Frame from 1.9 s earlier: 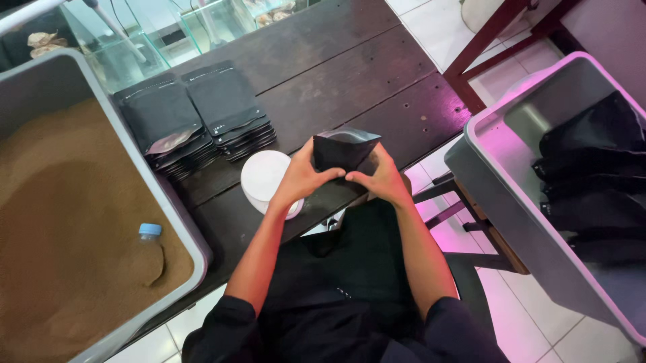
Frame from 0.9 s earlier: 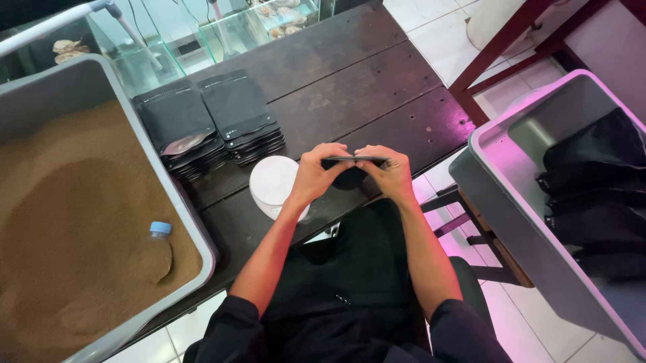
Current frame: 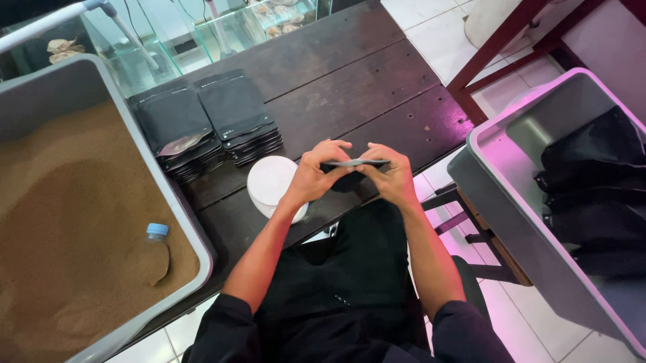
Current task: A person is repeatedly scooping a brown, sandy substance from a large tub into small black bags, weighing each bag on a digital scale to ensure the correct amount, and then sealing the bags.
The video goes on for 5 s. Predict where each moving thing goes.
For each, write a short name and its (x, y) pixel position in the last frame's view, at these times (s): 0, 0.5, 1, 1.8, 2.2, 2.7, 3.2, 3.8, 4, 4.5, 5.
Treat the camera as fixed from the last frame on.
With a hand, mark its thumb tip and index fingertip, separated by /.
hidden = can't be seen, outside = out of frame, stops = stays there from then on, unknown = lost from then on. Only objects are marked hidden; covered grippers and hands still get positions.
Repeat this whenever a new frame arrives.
filled black zip pouch: (349, 172) (350, 170) (350, 171) (346, 170) (346, 169) (369, 144) (511, 126) (594, 210) (579, 222) (558, 222) (557, 189)
left hand: (359, 172)/(354, 170) (344, 165)/(341, 163) (362, 165)/(359, 160) (337, 160)/(336, 157) (341, 166)/(340, 153) (361, 135)/(362, 129) (526, 114)/(521, 112) (624, 203)/(630, 200) (594, 215)/(603, 209) (583, 221)/(590, 218) (592, 185)/(593, 187)
right hand: (354, 169)/(359, 168) (369, 164)/(372, 166) (350, 171)/(356, 163) (368, 163)/(374, 165) (341, 191)/(345, 170) (363, 168)/(371, 147) (496, 155)/(506, 141) (616, 231)/(601, 243) (595, 239)/(586, 258) (538, 259)/(535, 262) (525, 220)/(522, 193)

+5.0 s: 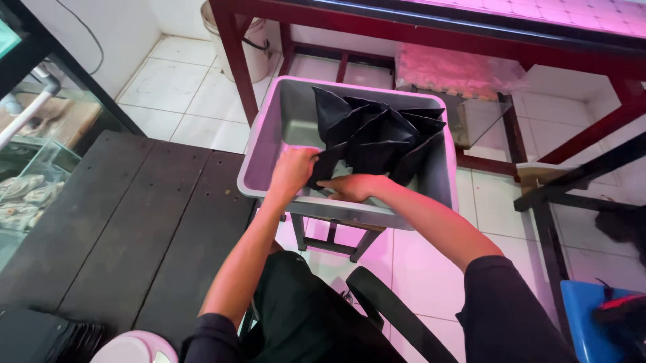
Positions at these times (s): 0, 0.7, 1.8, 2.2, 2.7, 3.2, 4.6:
filled black zip pouch: (325, 166) (305, 132) (304, 105) (300, 104) (293, 112) (293, 112) hidden
black zip pouch: (2, 353) (2, 353) (2, 353) (2, 353) (2, 353) (2, 353) outside
left hand: (327, 155)/(332, 153) (300, 110)/(312, 100) (309, 118)/(301, 82) (312, 115)/(304, 91) (285, 131)/(279, 109) (159, 244)/(148, 227) outside
right hand: (320, 209)/(309, 189) (287, 176)/(287, 149) (281, 157)/(291, 138) (277, 161)/(294, 156) (259, 173)/(264, 156) (161, 270)/(140, 251) (20, 315)/(19, 323)

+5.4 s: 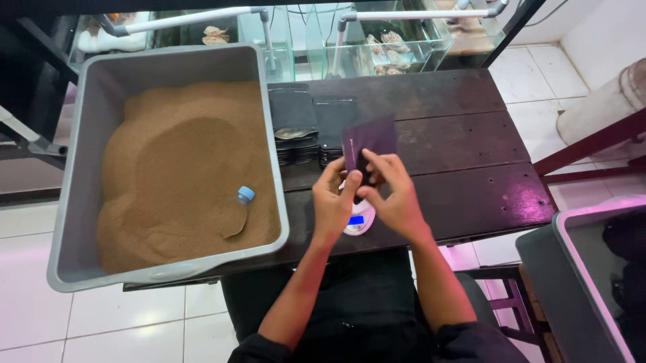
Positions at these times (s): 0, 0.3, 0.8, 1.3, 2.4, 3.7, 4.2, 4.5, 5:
black zip pouch: (367, 149) (356, 155) (360, 159) (336, 132) (342, 147) (382, 172) (384, 177) (386, 165) (386, 161)
left hand: (360, 176)/(355, 160) (357, 183)/(356, 166) (355, 182)/(360, 176) (366, 187)/(361, 194) (382, 191)/(391, 156) (338, 169)/(335, 171) (334, 168)/(333, 169) (333, 172)/(334, 173) (319, 170)/(328, 167)
right hand: (357, 194)/(366, 156) (349, 207)/(361, 162) (355, 205)/(370, 168) (373, 186)/(368, 182) (387, 215)/(378, 179) (425, 184)/(416, 172) (409, 218)/(413, 212) (421, 197)/(421, 194) (416, 194)/(421, 196)

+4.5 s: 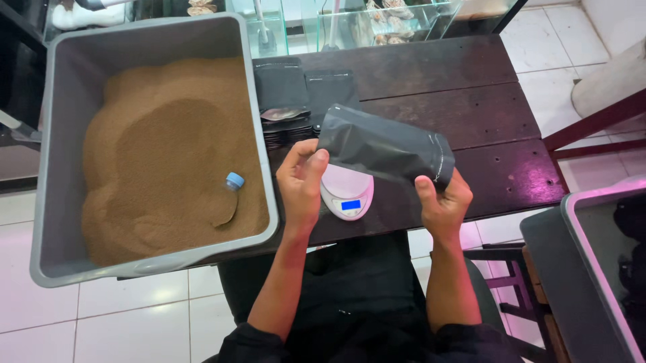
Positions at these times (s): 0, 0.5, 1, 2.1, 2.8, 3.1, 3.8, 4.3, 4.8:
black zip pouch: (384, 147) (384, 143) (355, 159) (305, 156) (110, 180) (126, 176) (156, 163) (154, 159) (115, 164)
clear bottle scoop with blue cap: (226, 201) (226, 201) (226, 201) (226, 201) (226, 201) (215, 205) (179, 89) (150, 79) (206, 194)
left hand: (324, 158)/(325, 160) (309, 156)/(320, 153) (303, 156)/(308, 160) (332, 204)/(286, 130) (159, 182)/(51, 158) (170, 181)/(72, 158) (193, 180)/(116, 148) (188, 175)/(115, 150) (158, 167)/(65, 153)
right hand: (421, 183)/(420, 179) (416, 178)/(421, 180) (402, 195)/(396, 187) (329, 193)/(338, 183) (231, 201)/(222, 184) (230, 208)/(217, 196) (212, 96)/(185, 68) (189, 71)/(146, 66) (219, 210)/(216, 200)

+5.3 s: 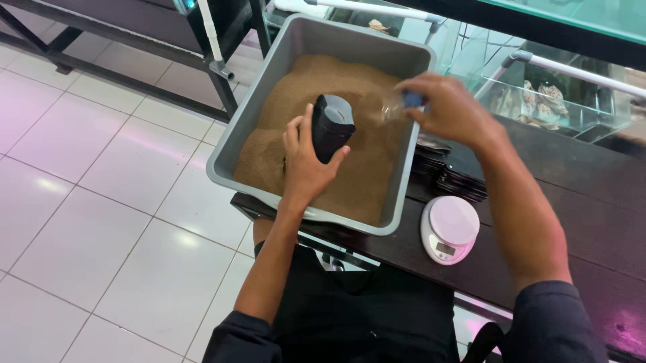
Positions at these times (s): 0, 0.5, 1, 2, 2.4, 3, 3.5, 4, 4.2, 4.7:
clear bottle scoop with blue cap: (389, 107) (367, 90) (338, 190) (366, 85) (345, 173) (381, 106) (363, 88) (338, 187) (349, 170) (382, 83)
right hand: (409, 121)/(399, 99) (395, 97)/(376, 85) (350, 205)/(348, 197) (392, 95)/(377, 81) (359, 190)/(357, 182) (399, 123)/(391, 98) (386, 95)/(373, 87) (347, 206)/(348, 196) (363, 189)/(358, 169) (404, 104)/(397, 71)

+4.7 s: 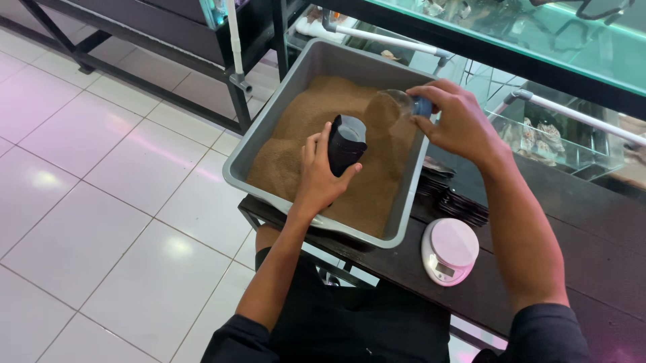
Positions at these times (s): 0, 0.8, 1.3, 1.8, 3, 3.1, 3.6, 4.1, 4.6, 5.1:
clear bottle scoop with blue cap: (396, 107) (348, 195) (384, 152) (375, 106) (399, 125) (400, 109) (380, 97) (348, 202) (393, 116) (373, 105)
right hand: (415, 128)/(411, 98) (355, 209)/(356, 202) (404, 163)/(395, 147) (398, 124)/(386, 105) (414, 140)/(410, 117) (421, 131)/(418, 101) (407, 105)/(396, 95) (357, 216)/(350, 205) (413, 128)/(408, 104) (399, 116)/(382, 102)

